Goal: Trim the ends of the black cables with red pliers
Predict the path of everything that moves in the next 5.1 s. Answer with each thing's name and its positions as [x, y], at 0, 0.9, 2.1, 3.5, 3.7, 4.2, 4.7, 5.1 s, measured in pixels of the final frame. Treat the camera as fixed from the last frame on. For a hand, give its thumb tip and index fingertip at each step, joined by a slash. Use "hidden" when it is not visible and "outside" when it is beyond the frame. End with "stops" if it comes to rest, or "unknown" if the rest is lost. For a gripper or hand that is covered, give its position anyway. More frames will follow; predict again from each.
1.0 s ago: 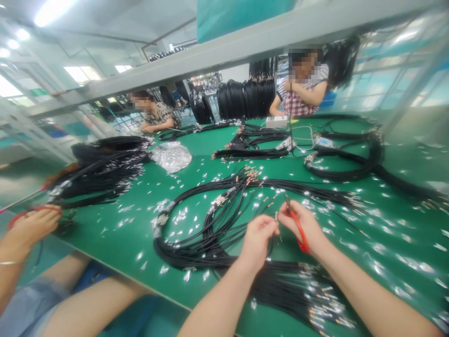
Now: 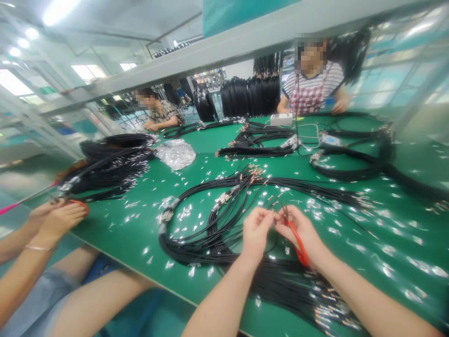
red-handled pliers: [295, 236] [302, 240] [290, 242] [307, 247] [305, 249] [318, 235] [305, 236] [317, 221]
black cable: [237, 239] [235, 239] [233, 242] [243, 241] [243, 242] [244, 241] [247, 242] [243, 239]
left hand: [273, 215]/[275, 217] [270, 212]/[268, 217] [262, 211]/[267, 217] [280, 221]/[282, 229] [280, 221]/[282, 229] [289, 226]/[282, 222] [295, 231]/[290, 234] [284, 221]/[282, 222]
right hand: [273, 223]/[280, 216] [279, 232]/[289, 246] [279, 225]/[278, 224] [295, 234]/[305, 235] [296, 232]/[305, 237] [297, 223]/[301, 221] [290, 221]/[291, 214] [299, 213]/[303, 207]

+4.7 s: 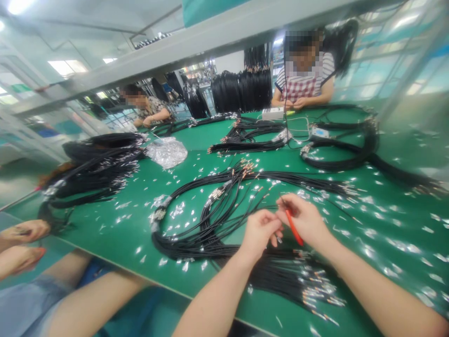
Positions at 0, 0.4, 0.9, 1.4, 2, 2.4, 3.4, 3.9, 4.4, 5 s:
red-handled pliers: [292, 225] [304, 210] [323, 206] [310, 213] [282, 209] [280, 211] [281, 219] [278, 224] [279, 225] [287, 212]
black cable: hidden hidden [256, 257] [237, 234] [230, 227] [231, 228] [223, 230] stops
left hand: [283, 220]/[279, 224] [273, 211]/[271, 213] [293, 242]/[295, 229] [281, 216]/[278, 219] [271, 214]/[270, 220] [267, 210]/[265, 213] [256, 203]/[254, 206] [259, 206]/[257, 208] stops
right hand: [279, 211]/[279, 205] [287, 204]/[291, 198] [306, 198]/[308, 191] [291, 207]/[293, 199] [265, 207]/[269, 202] [266, 204]/[269, 198] [267, 212]/[270, 204] [271, 213]/[267, 210] [271, 215]/[264, 211] [268, 205]/[269, 198]

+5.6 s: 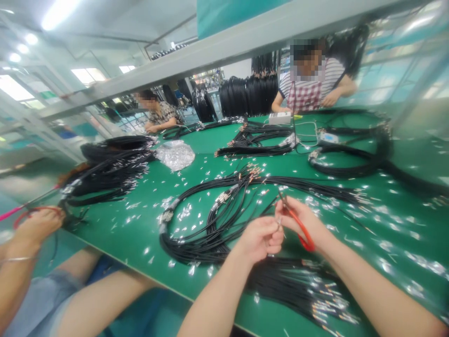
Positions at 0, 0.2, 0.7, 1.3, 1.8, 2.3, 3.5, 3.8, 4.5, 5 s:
red-handled pliers: [297, 222] [298, 221] [295, 221] [284, 232] [280, 234] [295, 232] [342, 212] [339, 215] [305, 218] [295, 218]
black cable: [239, 234] [238, 235] [235, 237] [232, 238] [232, 239] [228, 237] hidden hidden hidden hidden
black cable: hidden hidden hidden hidden hidden hidden hidden [254, 257] [239, 241] [235, 235]
left hand: [280, 224]/[277, 228] [275, 217]/[273, 220] [273, 218]/[273, 221] [268, 214]/[265, 211] [264, 213]/[266, 215] [261, 208]/[258, 212] [264, 214]/[255, 195] [308, 263]/[309, 261] [278, 220]/[277, 222] [275, 222]/[274, 227]
right hand: [276, 216]/[280, 213] [278, 209]/[281, 206] [276, 211]/[281, 208] [263, 224]/[272, 215] [263, 221]/[273, 216] [272, 225]/[277, 233] [316, 205]/[318, 198] [317, 205]/[318, 194] [284, 211]/[285, 204] [274, 213]/[277, 211]

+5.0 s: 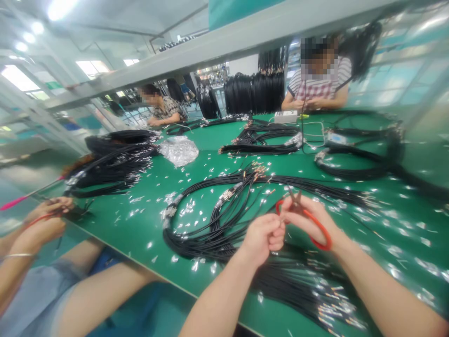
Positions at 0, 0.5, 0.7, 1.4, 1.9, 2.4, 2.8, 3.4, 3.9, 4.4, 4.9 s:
red-handled pliers: [305, 219] [302, 222] [302, 221] [300, 221] [299, 221] [300, 220] [291, 232] [290, 235] [292, 233] [300, 222] [302, 221]
left hand: [283, 222]/[281, 227] [281, 218]/[278, 221] [281, 217]/[280, 223] [284, 219]/[277, 221] [282, 217]/[279, 222] [282, 217]/[280, 223] [268, 208]/[268, 216] [272, 213]/[269, 220] [269, 210]/[268, 217] [279, 216]/[278, 225] [284, 222]/[280, 227]

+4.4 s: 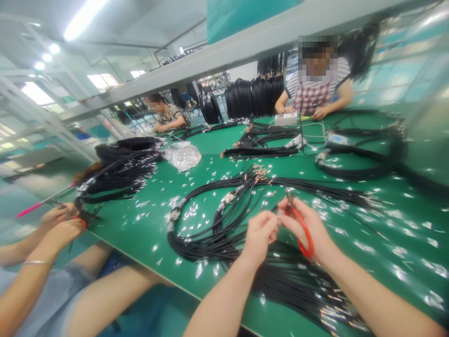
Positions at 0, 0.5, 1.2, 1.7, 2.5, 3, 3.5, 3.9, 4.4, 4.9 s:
red-handled pliers: [299, 223] [301, 222] [299, 221] [287, 230] [290, 231] [297, 238] [317, 238] [356, 241] [345, 235] [328, 229]
black cable: [241, 236] [244, 235] [242, 236] [236, 237] [238, 240] [236, 240] [237, 234] [237, 219] hidden hidden
left hand: [278, 217]/[278, 226] [283, 223]/[280, 228] [282, 221]/[281, 226] [273, 217]/[269, 213] [272, 213]/[272, 218] [267, 210]/[268, 214] [264, 211]/[266, 216] [254, 182]/[256, 182] [311, 255]/[311, 259] [306, 236]/[303, 241]
right hand: [279, 215]/[281, 209] [283, 214]/[284, 210] [283, 210]/[288, 210] [265, 222]/[273, 217] [272, 218]/[279, 216] [273, 228]/[285, 241] [294, 223]/[301, 234] [340, 229]/[339, 225] [334, 232]/[330, 214] [312, 227]/[312, 211]

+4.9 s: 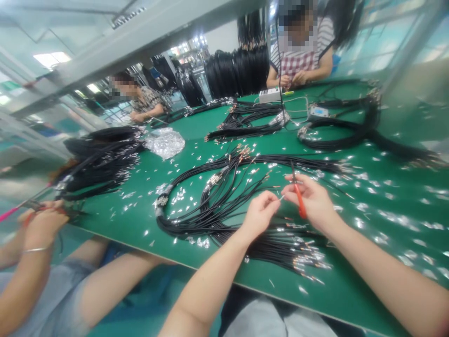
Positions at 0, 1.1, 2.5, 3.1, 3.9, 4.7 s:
red-handled pliers: [298, 193] [273, 191] [275, 207] [278, 193] [275, 196] [270, 200]
black cable: [240, 220] [228, 217] [222, 216] [223, 214] [231, 216] [222, 214]
left hand: [280, 202]/[279, 207] [261, 193]/[260, 198] [255, 191]/[254, 194] [255, 191]/[254, 196] [271, 204]/[271, 210] [255, 192]/[257, 197]
right hand: [284, 193]/[286, 179] [261, 189]/[269, 181] [262, 205]/[265, 195] [262, 190]/[263, 181] [261, 192]/[267, 188] [256, 195]/[261, 189]

